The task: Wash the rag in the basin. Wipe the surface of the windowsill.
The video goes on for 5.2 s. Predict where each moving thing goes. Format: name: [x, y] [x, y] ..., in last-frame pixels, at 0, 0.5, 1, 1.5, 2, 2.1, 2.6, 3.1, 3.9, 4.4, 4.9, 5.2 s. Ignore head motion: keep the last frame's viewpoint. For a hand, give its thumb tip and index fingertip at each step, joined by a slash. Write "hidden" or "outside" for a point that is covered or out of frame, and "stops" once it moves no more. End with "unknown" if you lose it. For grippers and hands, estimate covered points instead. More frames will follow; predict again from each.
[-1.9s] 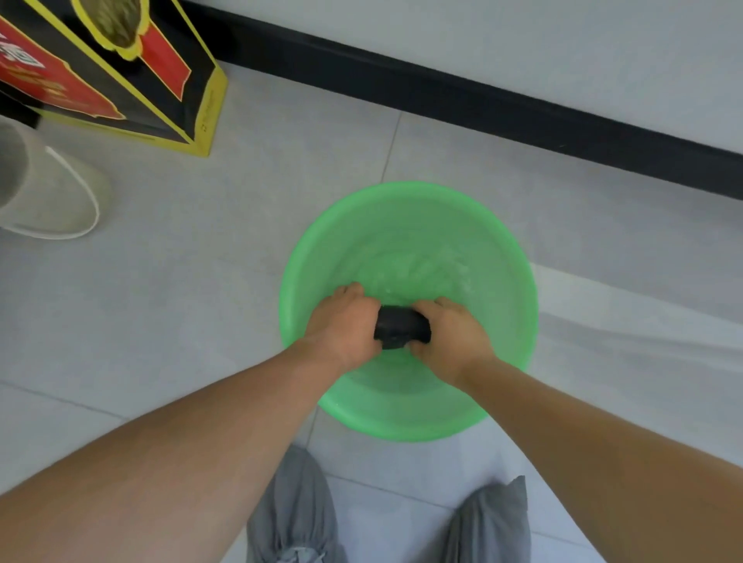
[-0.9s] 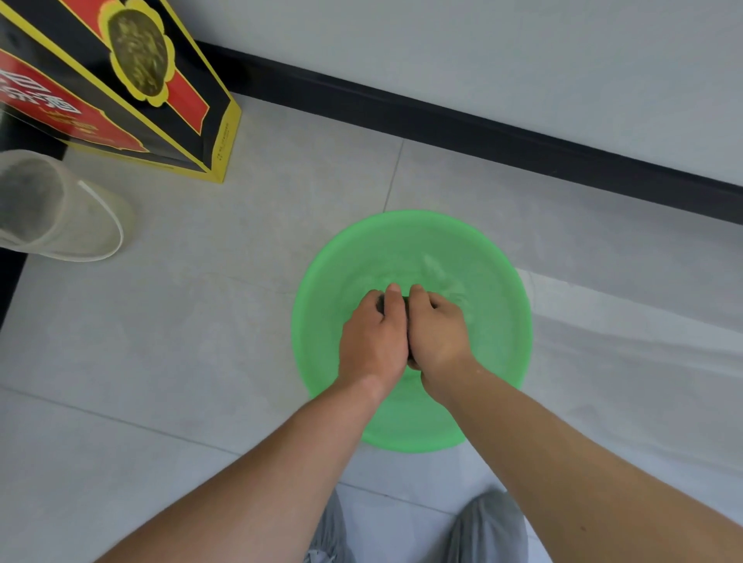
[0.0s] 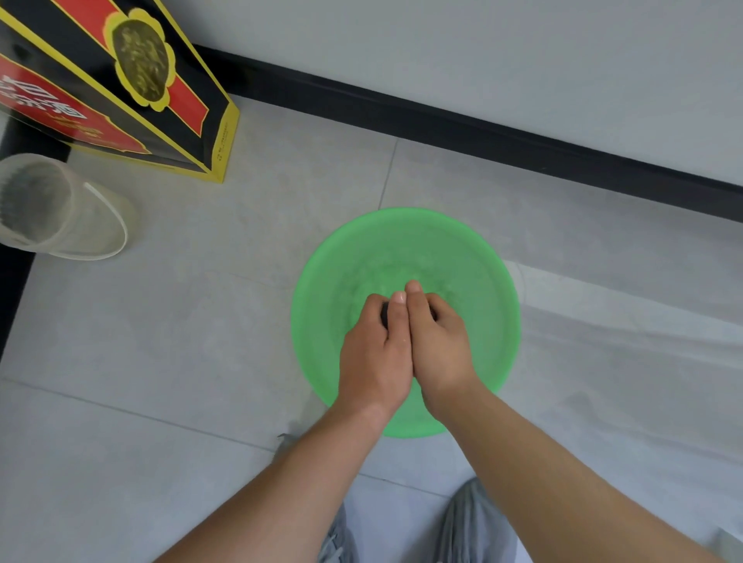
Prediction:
dark grey rag: [404, 319] [399, 308] [405, 332] [414, 350] hidden hidden hidden hidden hidden hidden hidden hidden
left hand: [399, 292]/[402, 321] [392, 280]/[390, 315] [391, 303]/[391, 311] [403, 335]/[378, 294] unknown
right hand: [407, 283]/[394, 317] [403, 286]/[395, 309] [416, 299]/[406, 308] [451, 281]/[434, 233] unknown

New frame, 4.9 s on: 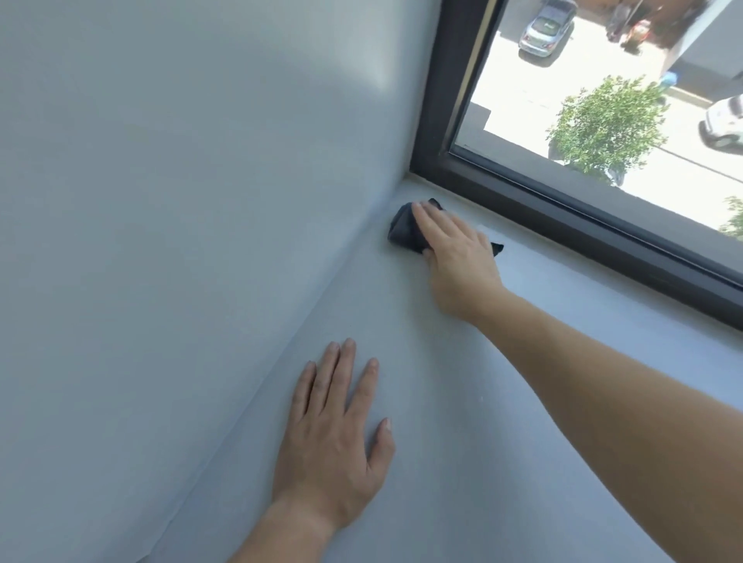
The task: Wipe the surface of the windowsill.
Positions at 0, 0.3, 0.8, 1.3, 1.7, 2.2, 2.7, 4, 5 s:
dark grey rag: [423, 229] [475, 251] [477, 261] [424, 314] [353, 350] [415, 295] [447, 344] [289, 450] [326, 420]
left hand: [381, 425]/[366, 366] [379, 425]/[365, 365] [378, 419]/[364, 360] [373, 416]/[350, 365] [354, 522]/[323, 459] [358, 523]/[324, 455] [362, 514]/[332, 456] outside/[309, 558] outside
right hand: [433, 250]/[419, 204] [482, 271]/[480, 223] [484, 287]/[473, 242] [442, 328]/[412, 295] [377, 363]/[338, 337] [436, 315]/[409, 273] [463, 370]/[439, 328] [329, 460]/[273, 443] [339, 447]/[308, 402]

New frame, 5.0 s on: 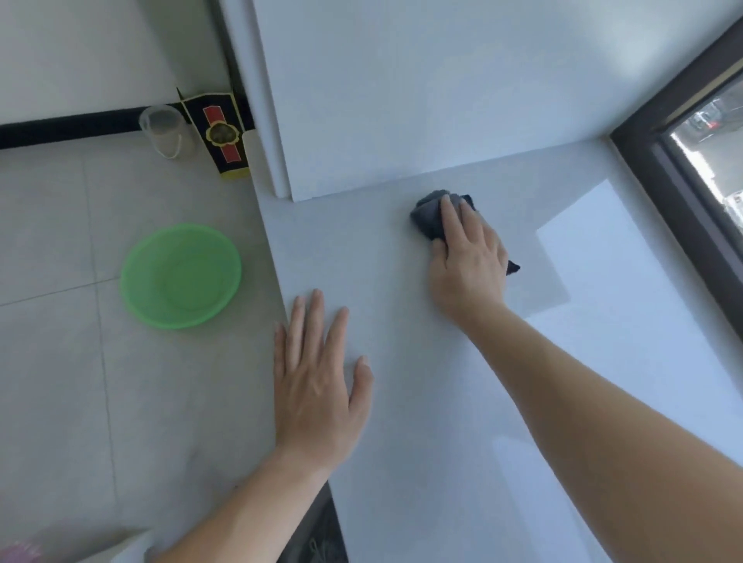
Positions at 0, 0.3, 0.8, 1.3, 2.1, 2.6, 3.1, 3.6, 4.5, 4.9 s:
dark grey rag: [447, 221] [441, 200] [317, 234] [340, 282] [548, 291] [635, 274] [653, 274] [695, 346] [659, 383] [629, 380]
left hand: [358, 359]/[340, 310] [350, 357]/[309, 309] [342, 378]/[305, 332] [329, 386]/[295, 339] [420, 319]/[415, 294] [537, 291]/[541, 266] [524, 296]/[537, 262] [525, 295]/[539, 260] [525, 284]/[541, 257] [446, 296]/[473, 263]
right hand: [441, 244]/[445, 201] [445, 222]/[443, 180] [325, 257]/[307, 218] [360, 296]/[330, 266] [548, 318]/[553, 276] [634, 297]/[637, 260] [639, 296]/[667, 265] [678, 359]/[714, 345] [636, 386]/[680, 379] [598, 388]/[648, 378]

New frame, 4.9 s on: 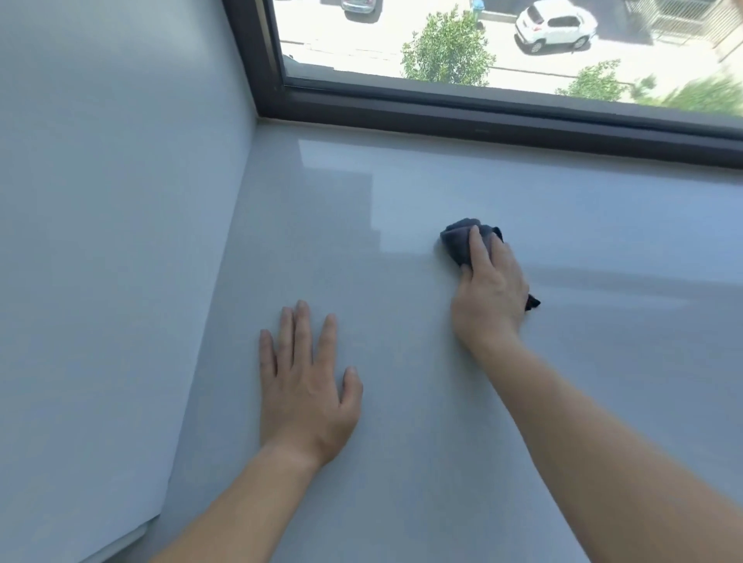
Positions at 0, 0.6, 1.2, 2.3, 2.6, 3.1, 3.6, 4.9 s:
dark grey rag: [475, 247] [417, 333] [459, 328] [466, 483] [479, 518] [582, 365] [535, 302] [566, 171]
left hand: [346, 370]/[325, 320] [346, 360]/[326, 308] [315, 395]/[302, 346] [361, 454]/[335, 384] [415, 454]/[397, 385] [448, 408]/[428, 345] [446, 406]/[426, 349] [459, 220]/[443, 190]
right hand: [472, 273]/[479, 233] [436, 363]/[417, 316] [460, 364]/[461, 312] [485, 525]/[469, 466] outside/[476, 505] [582, 392]/[585, 344] [533, 331]/[531, 284] [561, 185]/[568, 156]

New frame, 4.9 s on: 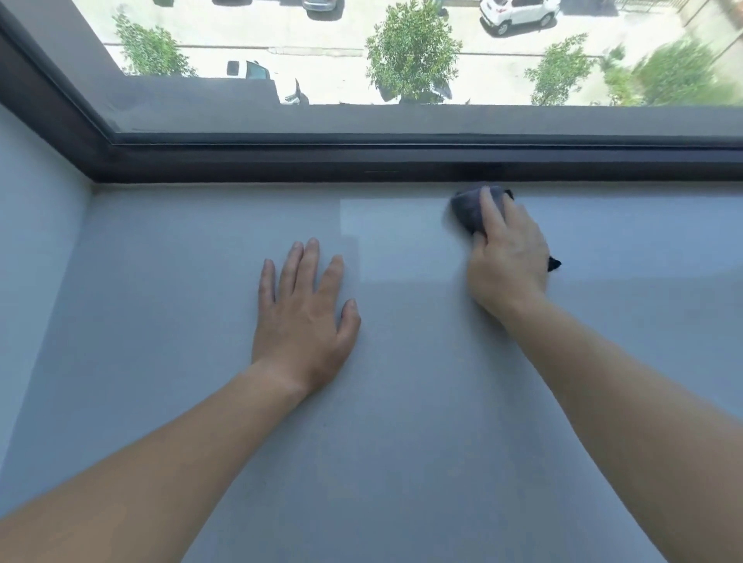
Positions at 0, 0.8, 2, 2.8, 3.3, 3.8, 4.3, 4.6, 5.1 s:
dark grey rag: [486, 214] [486, 300] [555, 535] outside [723, 500] [611, 461] [608, 405] [575, 320] [527, 228]
left hand: [347, 300]/[334, 256] [446, 384]/[429, 338] outside/[448, 505] outside/[443, 507] [542, 503]/[510, 426] [540, 499]/[507, 427] [542, 453]/[515, 399] [508, 308]/[478, 265] [519, 311]/[480, 268]
right hand: [481, 232]/[487, 193] [504, 335]/[480, 287] outside/[555, 517] outside [712, 538]/[717, 470] [617, 507]/[609, 441] [631, 434]/[596, 383] [588, 355]/[565, 303] [534, 251]/[518, 205]

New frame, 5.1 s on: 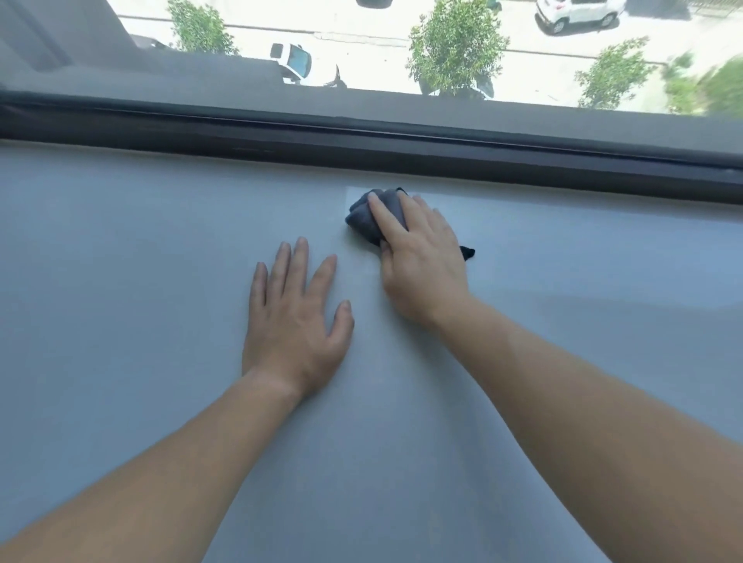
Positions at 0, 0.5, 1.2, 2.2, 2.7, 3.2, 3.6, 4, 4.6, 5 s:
dark grey rag: [387, 219] [469, 232] [487, 304] [535, 481] outside outside outside [604, 525] [658, 341] [657, 280]
left hand: [342, 302]/[326, 255] [345, 304]/[330, 257] [340, 308]/[325, 263] [406, 467]/[393, 399] outside/[419, 493] outside/[420, 494] [477, 559]/[480, 468] [497, 467]/[469, 399] [502, 467]/[467, 398] [530, 395]/[498, 342]
right hand: [392, 245]/[380, 195] [475, 259]/[465, 214] [494, 342]/[485, 284] [551, 536]/[535, 460] outside outside outside outside/[594, 502] [654, 369]/[662, 314] [652, 303]/[660, 255]

